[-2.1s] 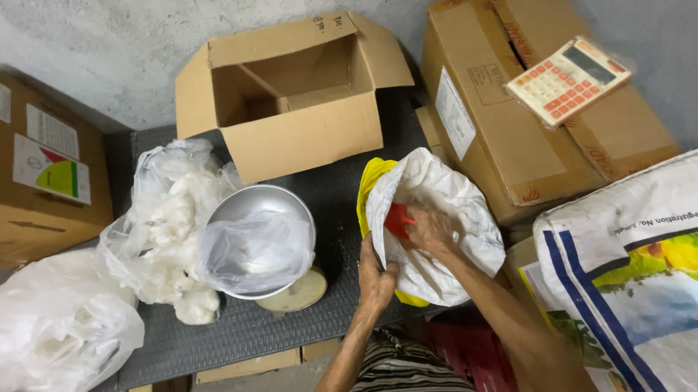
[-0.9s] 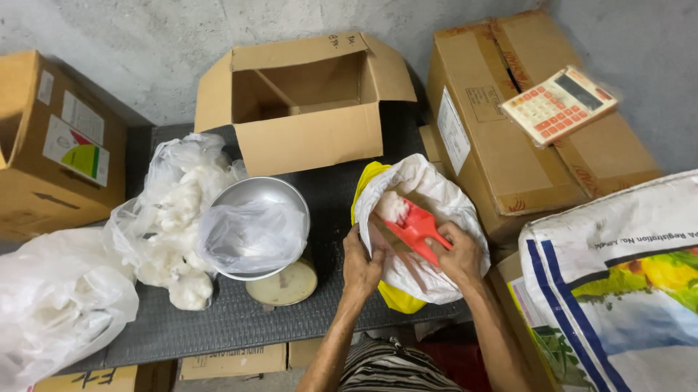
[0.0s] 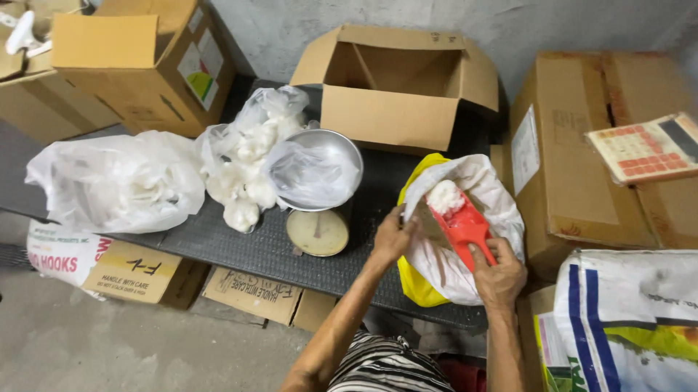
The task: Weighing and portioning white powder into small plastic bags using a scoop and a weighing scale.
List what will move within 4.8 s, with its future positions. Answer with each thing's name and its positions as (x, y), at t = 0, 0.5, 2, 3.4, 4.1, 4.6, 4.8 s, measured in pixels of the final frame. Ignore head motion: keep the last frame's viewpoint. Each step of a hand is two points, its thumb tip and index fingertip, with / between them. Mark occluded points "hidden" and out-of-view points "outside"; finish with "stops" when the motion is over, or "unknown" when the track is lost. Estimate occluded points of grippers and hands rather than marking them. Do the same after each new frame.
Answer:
red plastic scoop: (462, 224) (425, 193) (294, 162) (311, 168) (444, 235) (446, 215) (446, 205)
white and yellow powder sack: (458, 232) (448, 235) (448, 235) (448, 235) (429, 225) (442, 231) (445, 230)
left hand: (415, 219)/(404, 204) (362, 220)/(369, 210) (265, 165)/(264, 149) (270, 163)/(263, 144) (364, 194)/(362, 172) (398, 213)/(384, 178) (398, 216)/(390, 185)
right hand: (471, 245)/(483, 244) (442, 214)/(454, 209) (307, 161)/(305, 156) (330, 175)/(325, 164) (447, 254)/(466, 238) (456, 227)/(455, 221) (454, 219)/(456, 211)

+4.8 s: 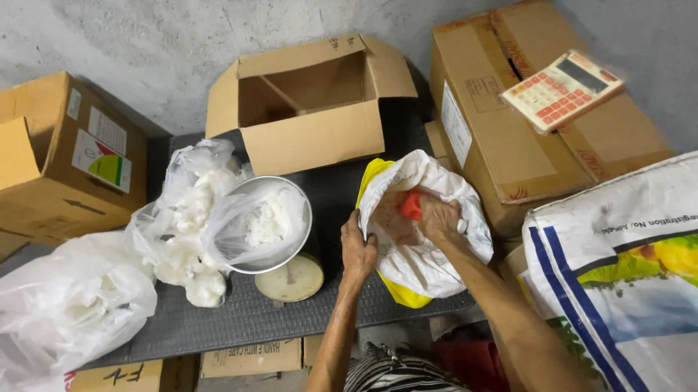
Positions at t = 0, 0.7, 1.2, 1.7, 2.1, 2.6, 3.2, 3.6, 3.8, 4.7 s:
red plastic scoop: (412, 205) (397, 220) (397, 217) (416, 223) (437, 214) (368, 212) (249, 235) (237, 232) (232, 232) (246, 235)
small clear plastic bag for powder: (257, 224) (257, 224) (257, 224) (257, 224) (257, 224) (276, 227) (270, 232) (270, 229) (270, 230) (264, 231)
white and yellow powder sack: (421, 226) (426, 225) (424, 228) (421, 231) (422, 231) (416, 241) stops
left hand: (372, 237)/(353, 210) (375, 237)/(360, 211) (375, 236)/(359, 211) (366, 221)/(350, 209) (377, 226)/(353, 207) (256, 246)/(239, 232) (211, 247)/(201, 237) (211, 245)/(205, 233) stops
right hand: (425, 216)/(424, 207) (414, 228)/(409, 216) (407, 228)/(412, 217) (432, 241)/(438, 232) (455, 235)/(464, 225) (392, 225)/(398, 215) (269, 237)/(260, 226) (258, 230)/(249, 229) (255, 231)/(244, 227) (273, 238)/(261, 233)

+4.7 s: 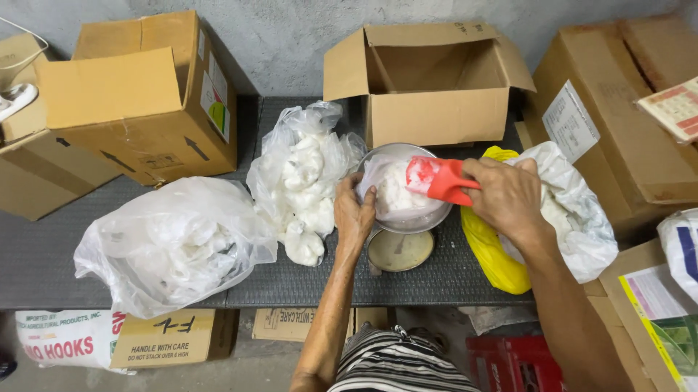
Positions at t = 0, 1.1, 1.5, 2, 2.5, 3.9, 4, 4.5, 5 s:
red plastic scoop: (441, 180) (572, 215) (540, 209) (530, 212) (538, 206) (535, 181) (509, 179) (422, 180) (418, 180)
small clear plastic bag for powder: (395, 189) (392, 179) (392, 179) (392, 179) (392, 179) (392, 179) (392, 179) (380, 192) (380, 191)
white and yellow powder sack: (545, 220) (537, 211) (541, 208) (546, 208) (548, 209) (530, 218) stops
left hand: (372, 187)/(359, 176) (525, 224)/(492, 194) (515, 237)/(496, 198) (522, 235)/(503, 198) (515, 231)/(497, 200) (467, 212)/(468, 196) (421, 202)/(416, 183) (352, 191)/(341, 183) (351, 188)/(343, 179)
right hand: (475, 185)/(463, 178) (597, 233)/(606, 218) (557, 209)/(547, 209) (547, 213)/(537, 206) (554, 217)/(556, 205) (573, 200)/(581, 186) (542, 195)/(549, 179) (462, 188)/(450, 181) (455, 189)/(445, 183)

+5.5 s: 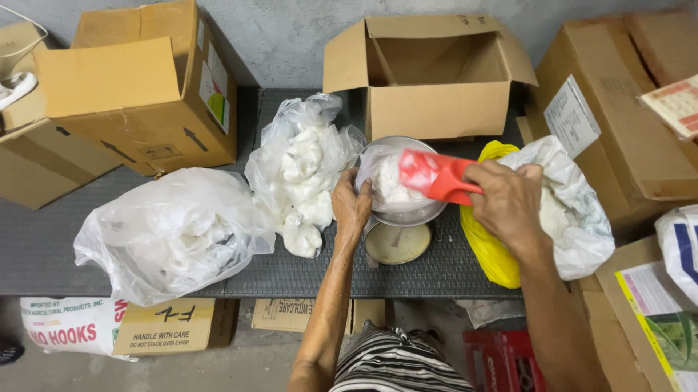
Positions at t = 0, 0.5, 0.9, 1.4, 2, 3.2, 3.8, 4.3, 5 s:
red plastic scoop: (438, 176) (499, 184) (591, 203) (566, 215) (555, 213) (582, 231) stops
small clear plastic bag for powder: (392, 183) (397, 179) (405, 176) (414, 174) (414, 174) (409, 177) (422, 179) stops
left hand: (368, 181)/(358, 172) (366, 179)/(354, 166) (378, 180)/(359, 162) (386, 192)/(359, 179) (377, 202)/(357, 190) (369, 154)/(369, 154) (388, 128)/(386, 126) (378, 143)/(377, 140) (373, 154)/(366, 134)
right hand: (476, 187)/(467, 179) (520, 206)/(532, 194) (605, 216)/(614, 212) (567, 219)/(576, 208) (553, 215)/(558, 203) (454, 152)/(463, 152) (480, 96)/(483, 94) (476, 101)/(480, 97) (488, 130)/(493, 111)

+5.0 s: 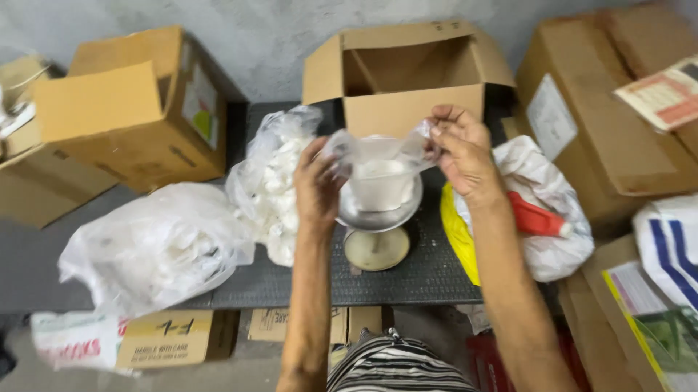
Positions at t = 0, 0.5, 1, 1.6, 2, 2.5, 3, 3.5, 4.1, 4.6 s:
red plastic scoop: (532, 218) (517, 200) (513, 198) (501, 187) (509, 191) (534, 197) (564, 145) (416, 151) (407, 154) (485, 156)
small clear plastic bag for powder: (381, 174) (378, 173) (378, 173) (378, 173) (378, 173) (378, 173) (403, 153) (375, 188) (371, 182) (376, 170)
left hand: (327, 158)/(323, 140) (336, 179)/(319, 161) (487, 208)/(462, 175) (478, 215)/(464, 184) (480, 213)/(464, 182) (478, 211)/(458, 182) (426, 151)/(423, 133) (358, 143)/(354, 144) (356, 141)/(356, 145) (351, 141)/(342, 130)
right hand: (432, 131)/(437, 112) (523, 188)/(527, 180) (522, 210)/(513, 194) (504, 199)/(497, 193) (515, 210)/(511, 190) (545, 225)/(555, 207) (602, 187)/(609, 170) (461, 172)/(465, 150) (445, 172)/(445, 147) (517, 191)/(526, 173)

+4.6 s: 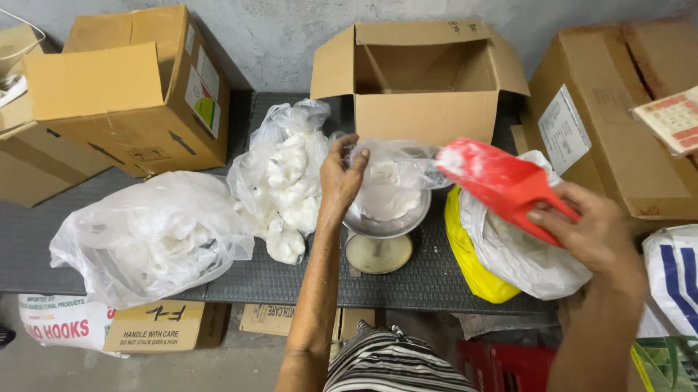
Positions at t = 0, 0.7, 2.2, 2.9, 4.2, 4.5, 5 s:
red plastic scoop: (505, 183) (526, 234) (510, 225) stops
small clear plastic bag for powder: (388, 183) (394, 179) (382, 189) (388, 198) (377, 196) (442, 189) (381, 224)
left hand: (366, 152)/(357, 139) (339, 169)/(330, 160) (399, 195)/(391, 174) (398, 199)/(405, 193) (383, 187)/(380, 176) (414, 178)/(418, 173) (376, 202)/(387, 199)
right hand: (533, 219)/(542, 201) (537, 235)/(555, 217) (363, 156)/(362, 148) (393, 136)/(394, 124) (412, 203)/(404, 211) (398, 212)/(390, 228) (403, 194)/(405, 193)

